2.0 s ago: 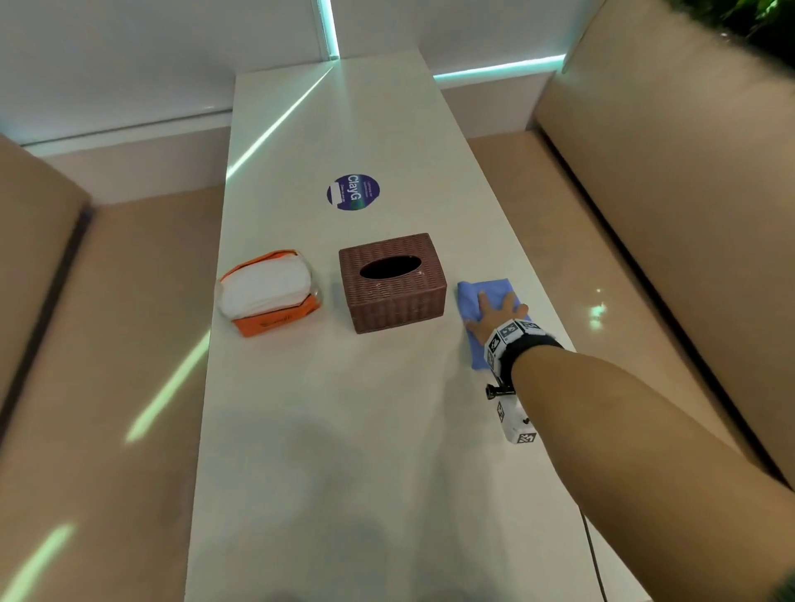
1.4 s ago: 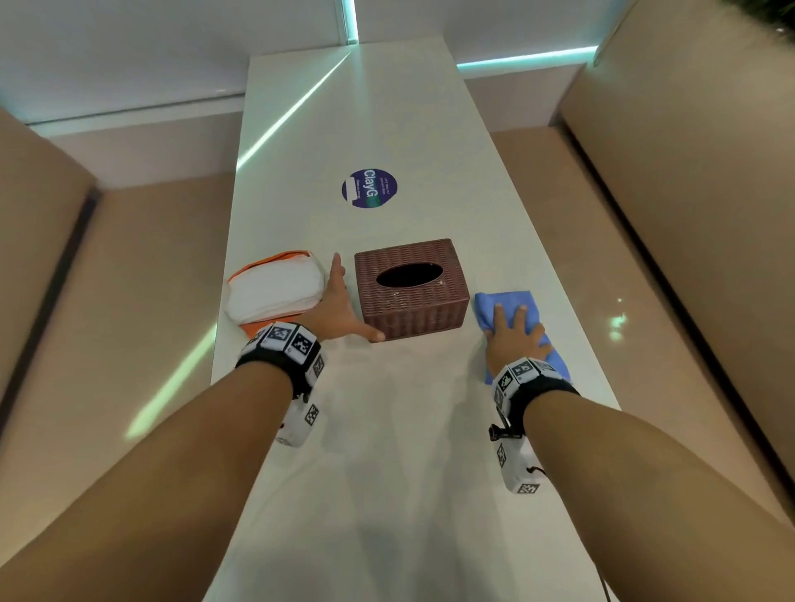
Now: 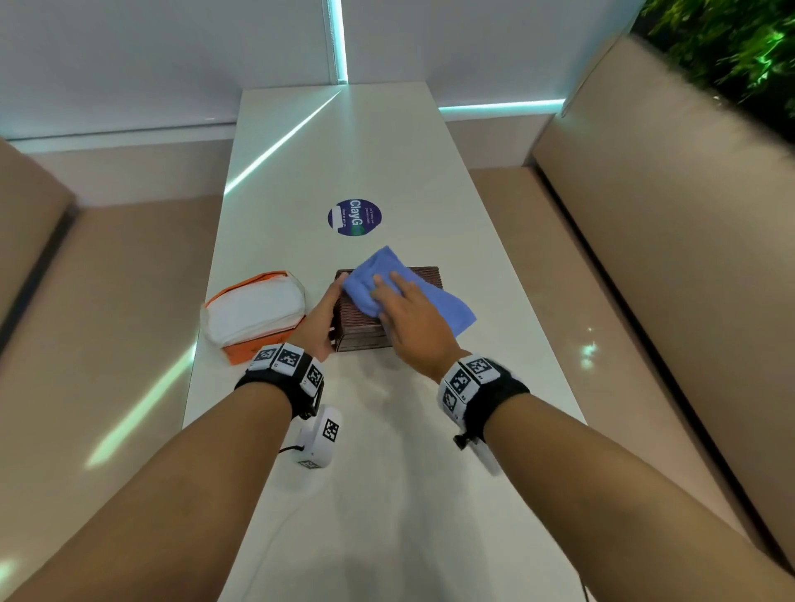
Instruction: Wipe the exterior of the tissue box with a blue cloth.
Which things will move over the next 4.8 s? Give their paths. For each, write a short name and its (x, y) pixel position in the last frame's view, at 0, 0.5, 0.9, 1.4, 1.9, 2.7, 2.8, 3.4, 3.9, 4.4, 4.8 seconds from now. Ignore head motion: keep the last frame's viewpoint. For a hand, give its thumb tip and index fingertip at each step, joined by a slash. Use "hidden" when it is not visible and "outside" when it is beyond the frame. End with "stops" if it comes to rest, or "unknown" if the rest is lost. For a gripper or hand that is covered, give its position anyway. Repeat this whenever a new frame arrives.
blue cloth: (404, 288) (409, 295) (397, 308) (413, 309) (431, 306) (442, 324) (446, 332) (441, 319) (416, 307) (434, 305) (432, 312)
brown woven tissue box: (386, 308) (392, 309) (394, 310) (388, 316) (378, 323) (381, 323) (383, 322) (387, 311) stops
left hand: (353, 275)/(366, 291) (364, 269)/(374, 300) (372, 306)/(364, 308) (359, 285)/(366, 307) (351, 289)/(360, 321) (337, 297)/(355, 316) (338, 296)/(360, 319) (357, 284)/(368, 312) (370, 288)/(386, 303) (393, 275)/(393, 309) (394, 279)/(393, 303)
right hand: (379, 318)/(372, 300) (370, 311)/(364, 292) (368, 324)/(357, 310) (396, 323)/(368, 295) (428, 291)/(424, 275) (432, 274)/(421, 285) (438, 279)/(424, 294) (433, 277)/(429, 267) (381, 291)/(381, 263) (421, 275)/(428, 253) (439, 296)/(434, 266)

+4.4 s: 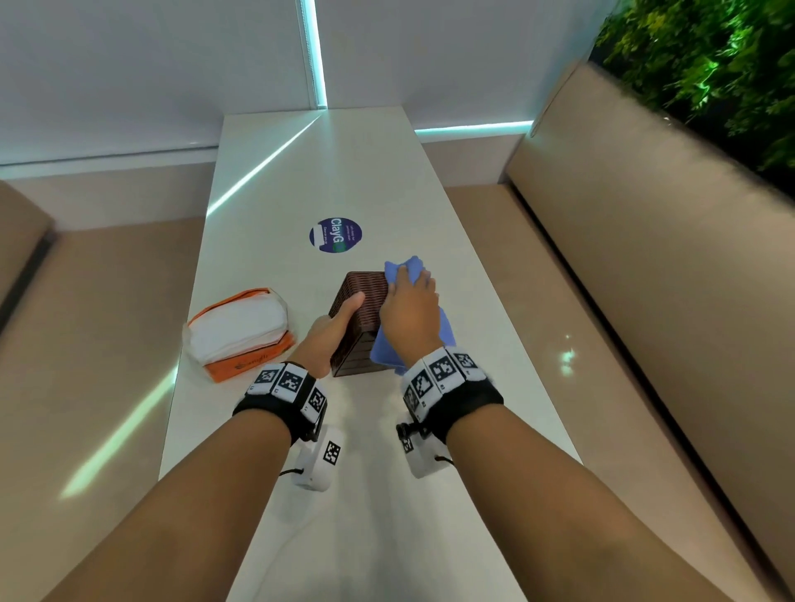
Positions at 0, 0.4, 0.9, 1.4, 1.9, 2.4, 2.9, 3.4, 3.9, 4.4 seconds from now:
blue cloth: (411, 315) (409, 322) (418, 330) (410, 312) (416, 338) (431, 343) (397, 330) (391, 340) (426, 333) (419, 335)
brown woven tissue box: (369, 323) (372, 322) (375, 317) (368, 315) (356, 304) (382, 331) (383, 335) (384, 340) (378, 338) (374, 340)
flat brown box lid: (356, 355) (364, 354) (377, 347) (367, 347) (364, 332) (374, 364) (363, 371) (363, 376) (371, 368) (372, 368)
left hand: (370, 288)/(372, 321) (371, 292)/(372, 316) (359, 295)/(363, 312) (354, 298)/(362, 310) (314, 291)/(360, 294) (349, 307)/(362, 323) (354, 321)/(364, 334) (342, 320)/(356, 343) (356, 321)/(361, 340) (349, 326)/(355, 339)
right hand: (397, 288)/(404, 266) (415, 307)/(410, 278) (430, 333)/(411, 296) (413, 275)/(405, 256) (407, 289)/(393, 300) (442, 304)/(436, 302) (369, 321)/(361, 288) (355, 336)/(360, 293) (408, 314)/(406, 285) (418, 302)/(420, 283)

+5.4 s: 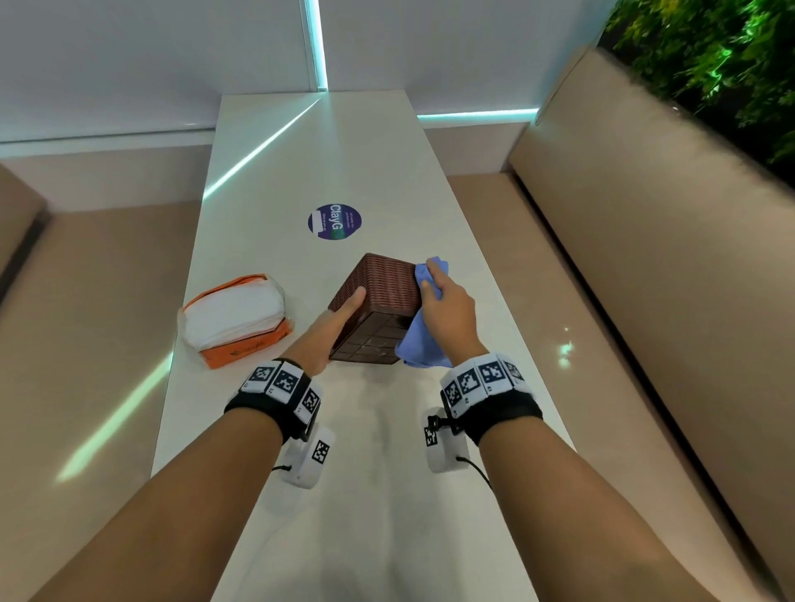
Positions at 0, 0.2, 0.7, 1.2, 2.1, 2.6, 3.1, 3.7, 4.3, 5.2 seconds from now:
blue cloth: (422, 323) (419, 318) (392, 315) (407, 322) (449, 341) (454, 343) (439, 315) (421, 327) (431, 337) (411, 334)
brown woven tissue box: (376, 309) (371, 313) (376, 320) (368, 317) (388, 305) (382, 320) (380, 338) (379, 348) (383, 343) (386, 345)
flat brown box lid: (371, 339) (363, 344) (354, 348) (362, 346) (387, 340) hidden hidden hidden hidden hidden
left hand: (367, 287)/(379, 308) (371, 290)/(388, 311) (353, 295)/(373, 310) (354, 292)/(367, 314) (345, 284)/(340, 298) (346, 324)/(368, 313) (380, 368)/(321, 286) (372, 387)/(345, 306) (375, 380)/(353, 298) (380, 383)/(361, 302)
right hand: (428, 278)/(429, 258) (396, 288)/(390, 261) (359, 285)/(355, 254) (411, 286)/(413, 261) (451, 294)/(450, 303) (453, 297)/(435, 293) (425, 265)/(427, 259) (400, 311)/(402, 294) (417, 324)/(409, 309) (393, 317)/(392, 315)

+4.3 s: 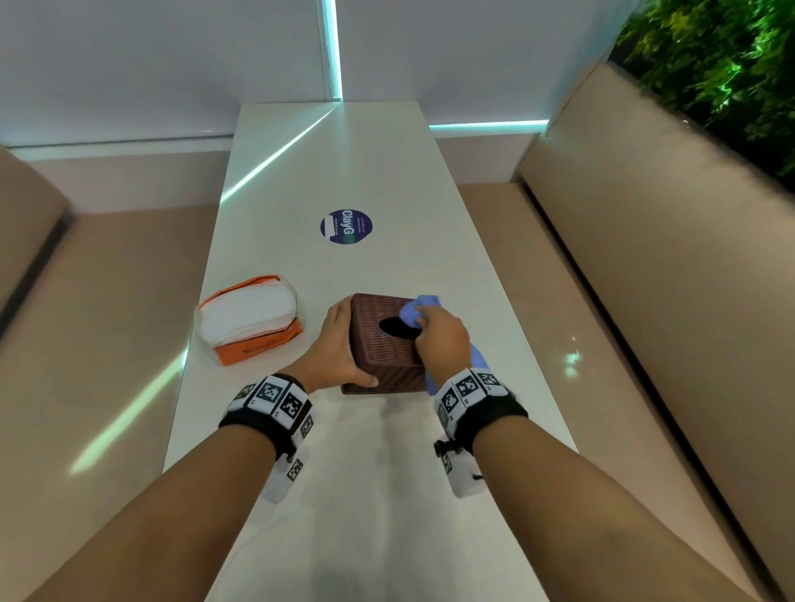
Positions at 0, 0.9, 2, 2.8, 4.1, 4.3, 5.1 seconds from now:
blue cloth: (439, 339) (419, 335) (414, 336) (444, 332) (468, 349) (472, 352) (440, 341)
brown woven tissue box: (391, 344) (394, 345) (403, 344) (395, 328) (410, 325) (407, 335) (395, 336)
left hand: (384, 379)/(363, 299) (388, 381)/(371, 303) (388, 380)/(373, 308) (397, 351)/(364, 303) (395, 382)/(383, 270) (369, 419)/(385, 282) (384, 379)/(351, 288)
right hand: (425, 326)/(418, 311) (402, 319)/(401, 316) (398, 321)/(386, 296) (447, 311)/(445, 289) unknown

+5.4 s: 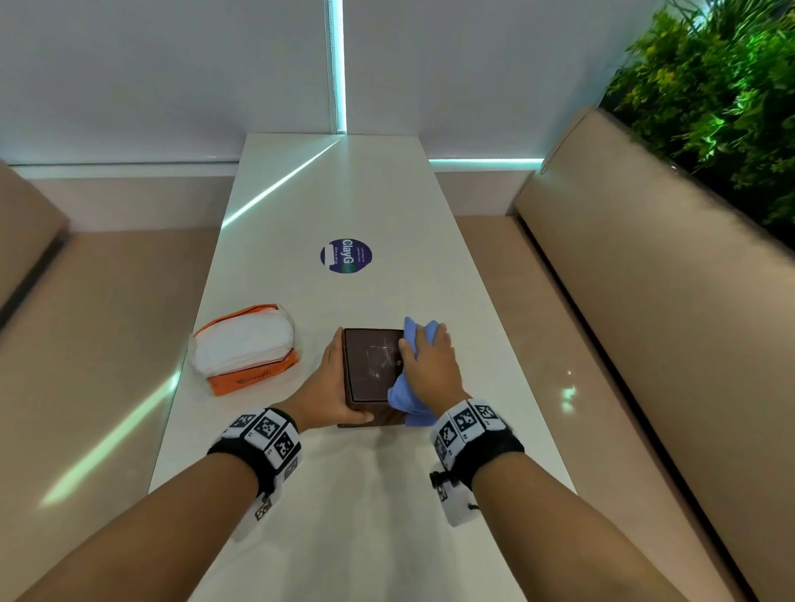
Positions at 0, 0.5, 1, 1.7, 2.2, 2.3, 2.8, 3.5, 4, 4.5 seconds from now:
blue cloth: (414, 376) (413, 377) (380, 375) (398, 402) (395, 393) (409, 388) (388, 365) (384, 389) (437, 379) (455, 386)
brown woven tissue box: (385, 376) (384, 378) (395, 377) (381, 369) (385, 366) (385, 366) (389, 366) (383, 368) (377, 351) (371, 339)
flat brown box lid: (385, 365) (385, 366) (399, 367) (384, 360) (388, 357) (388, 357) (392, 356) (387, 358) (379, 342) (372, 332)
left hand: (380, 414)/(353, 326) (381, 414)/(366, 336) (384, 411)/(376, 338) (363, 405)/(359, 336) (367, 402)/(359, 344) (364, 404)/(358, 333) (366, 404)/(358, 338) (374, 396)/(350, 324) (357, 393)/(348, 319) (350, 383)/(337, 309)
right hand: (405, 342)/(417, 325) (412, 343)/(413, 327) (368, 338)/(367, 334) (371, 387)/(361, 372) (351, 368)/(353, 351) (369, 344)/(376, 352) (338, 389)/(350, 373) (350, 370)/(350, 330) (441, 341)/(434, 322) (455, 340)/(454, 319)

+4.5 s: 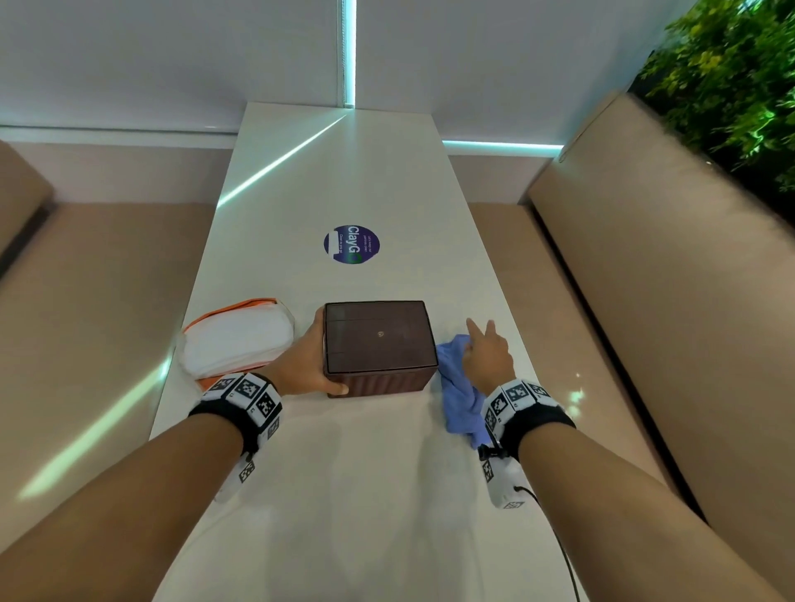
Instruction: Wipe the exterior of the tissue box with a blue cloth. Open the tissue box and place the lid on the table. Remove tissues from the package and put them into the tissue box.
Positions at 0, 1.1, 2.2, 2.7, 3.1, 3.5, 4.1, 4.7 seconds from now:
blue cloth: (462, 389) (475, 366) stops
flat brown box lid: (380, 335) (373, 324) (366, 389) (370, 433) (358, 445) (346, 457) stops
left hand: (354, 391)/(343, 307) (349, 380)/(333, 297) outside/(279, 538) outside/(244, 598) unknown
right hand: (469, 346)/(469, 321) (346, 374)/(318, 293) (419, 356)/(420, 353) (417, 406)/(409, 392) unknown

